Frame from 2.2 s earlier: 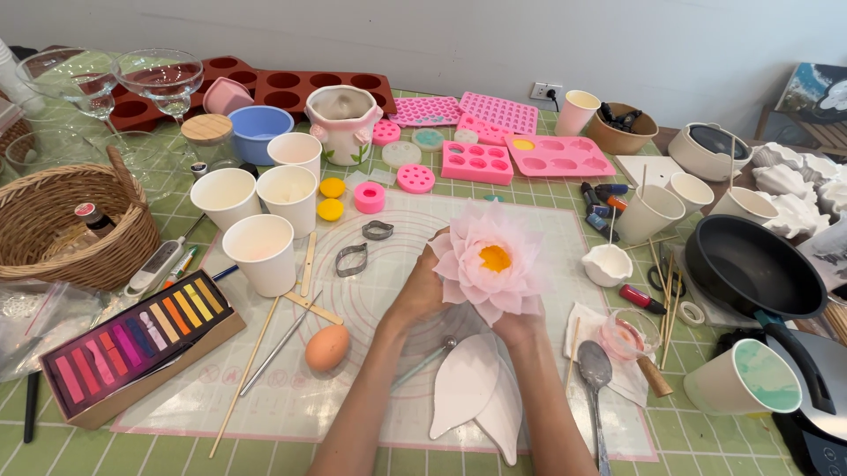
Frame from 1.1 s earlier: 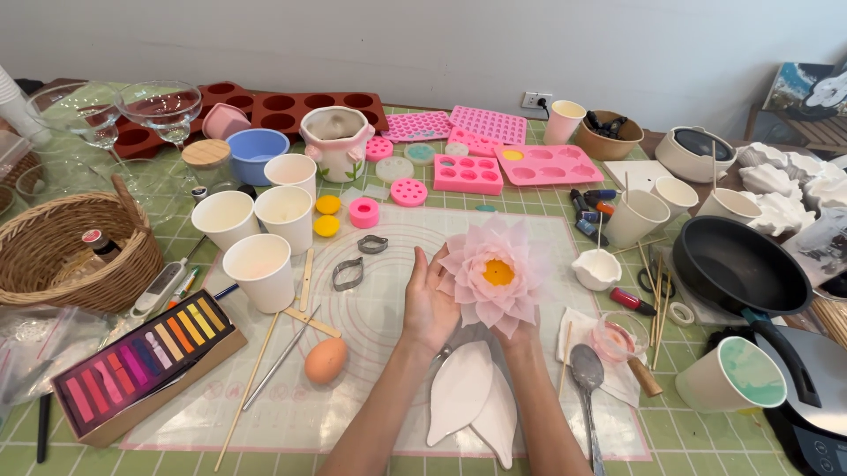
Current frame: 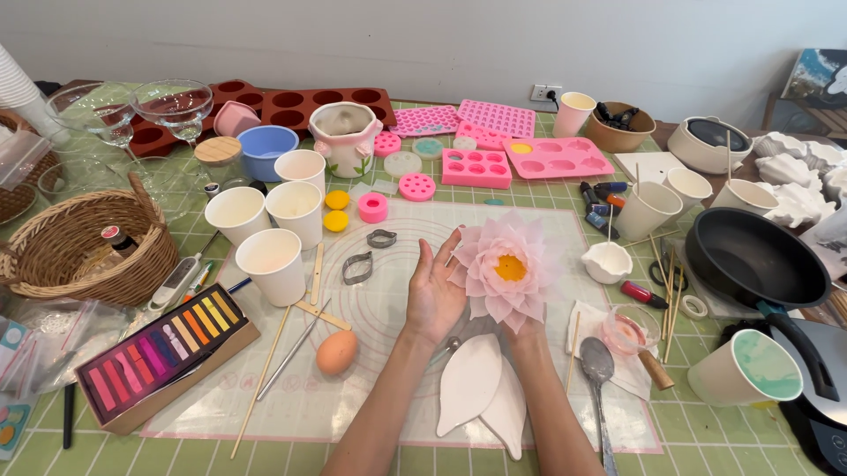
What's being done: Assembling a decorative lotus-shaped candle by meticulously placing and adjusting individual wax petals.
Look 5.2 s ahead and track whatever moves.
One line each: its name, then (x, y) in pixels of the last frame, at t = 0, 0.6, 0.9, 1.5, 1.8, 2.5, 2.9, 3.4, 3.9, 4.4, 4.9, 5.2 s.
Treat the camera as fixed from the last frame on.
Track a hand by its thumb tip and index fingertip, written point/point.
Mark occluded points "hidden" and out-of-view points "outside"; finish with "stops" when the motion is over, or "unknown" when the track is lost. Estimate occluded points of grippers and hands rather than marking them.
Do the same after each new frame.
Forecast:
pink wax lotus flower with yellow center: (507, 270) (509, 268) (509, 267) (508, 269) (514, 259) (512, 260) (517, 255) (503, 259) (496, 258) (483, 268) (472, 275) (472, 275)
left hand: (419, 241)/(463, 229) (420, 239)/(465, 228) (421, 240)/(465, 228) (422, 240)/(466, 229) (425, 249)/(474, 242) (389, 236)/(453, 225) (397, 231)/(437, 221) (416, 240)/(463, 234) (392, 235)/(450, 228) (380, 224)/(430, 214) stops
right hand: (529, 260)/(509, 245) (533, 259)/(511, 242) (532, 259)/(511, 241) (531, 262)/(511, 244) (539, 256)/(521, 235) (540, 253)/(516, 231) (541, 258)/(519, 235) (530, 255)/(511, 233) (522, 255)/(500, 234) (512, 259)/(487, 240) (505, 261)/(471, 248) (505, 263)/(474, 251)

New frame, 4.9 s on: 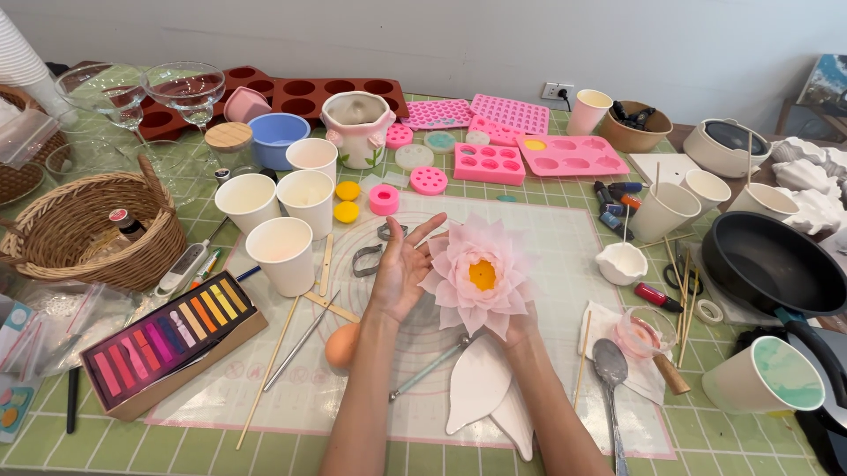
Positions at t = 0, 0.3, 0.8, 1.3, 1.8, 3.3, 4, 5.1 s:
pink wax lotus flower with yellow center: (480, 275) (480, 276) (502, 268) (547, 217) (533, 215) (483, 223) (485, 221) (471, 211)
left hand: (388, 218)/(446, 217) (392, 220)/(442, 217) (407, 226)/(449, 227) (436, 235)/(445, 223) (543, 308)/(546, 276) (403, 225)/(435, 215) (404, 225)/(437, 214) (369, 221)/(446, 200)
right hand: (515, 262)/(481, 248) (514, 264)/(483, 251) (537, 258)/(509, 239) (567, 225)/(556, 198) (557, 218)/(542, 190) (506, 219)/(488, 200) (501, 222)/(485, 205) (492, 216)/(490, 199)

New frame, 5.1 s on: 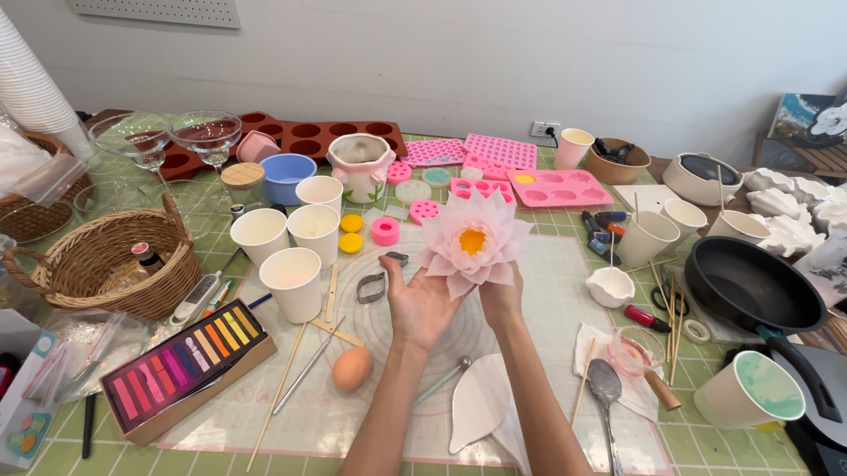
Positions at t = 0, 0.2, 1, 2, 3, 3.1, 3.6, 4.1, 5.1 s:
pink wax lotus flower with yellow center: (474, 242) (466, 242) (430, 238) (476, 276) (486, 290) (488, 287) (491, 285) (503, 270) (489, 272)
left hand: (375, 254)/(449, 232) (370, 256)/(446, 234) (344, 249)/(417, 232) (397, 240)/(463, 254) (425, 283)/(437, 276) (437, 286)/(444, 277) (422, 288)/(445, 288) (417, 242)/(441, 238) (421, 274)/(440, 267)
right hand: (494, 246)/(492, 230) (502, 244)/(488, 227) (516, 268)/(507, 259) (492, 265)/(466, 254) (507, 277)/(491, 265) (509, 278)/(491, 264) (520, 279)/(497, 261) (528, 273)/(507, 250) (524, 276)/(498, 255)

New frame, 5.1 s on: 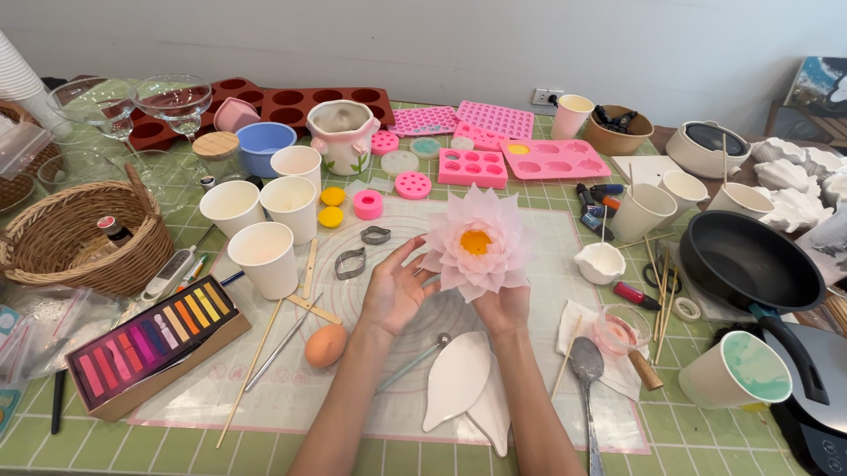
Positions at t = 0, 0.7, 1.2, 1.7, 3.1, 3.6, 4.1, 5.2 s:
pink wax lotus flower with yellow center: (476, 242) (483, 254) stops
left hand: (407, 244)/(427, 237) (420, 245)/(437, 239) (427, 241)/(436, 234) (449, 250)/(444, 232) (460, 254)/(450, 232) (453, 253)/(446, 233) (415, 233)/(439, 234) (432, 233)/(438, 223)

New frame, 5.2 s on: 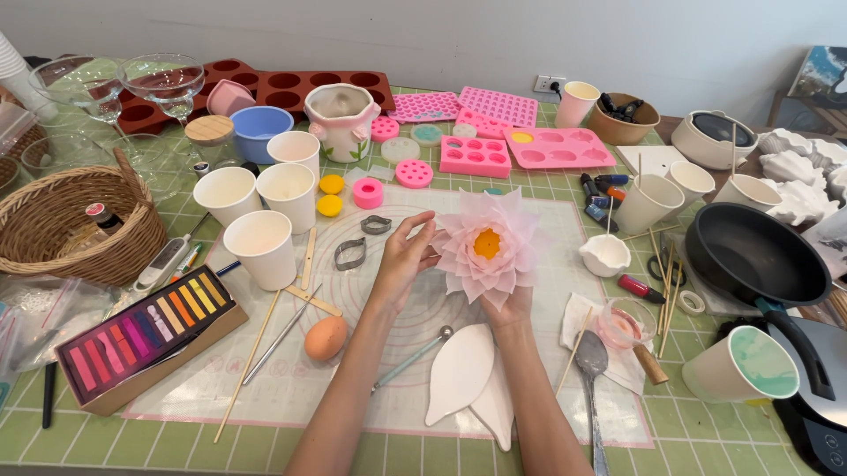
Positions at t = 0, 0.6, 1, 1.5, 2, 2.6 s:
pink wax lotus flower with yellow center: (486, 245) (486, 249) (490, 248) (488, 249) (497, 252) (508, 265)
left hand: (431, 226)/(437, 215) (432, 237)/(434, 225) (438, 243)/(437, 228) (448, 255)/(430, 221) (449, 254)/(435, 221) (427, 238)/(427, 228)

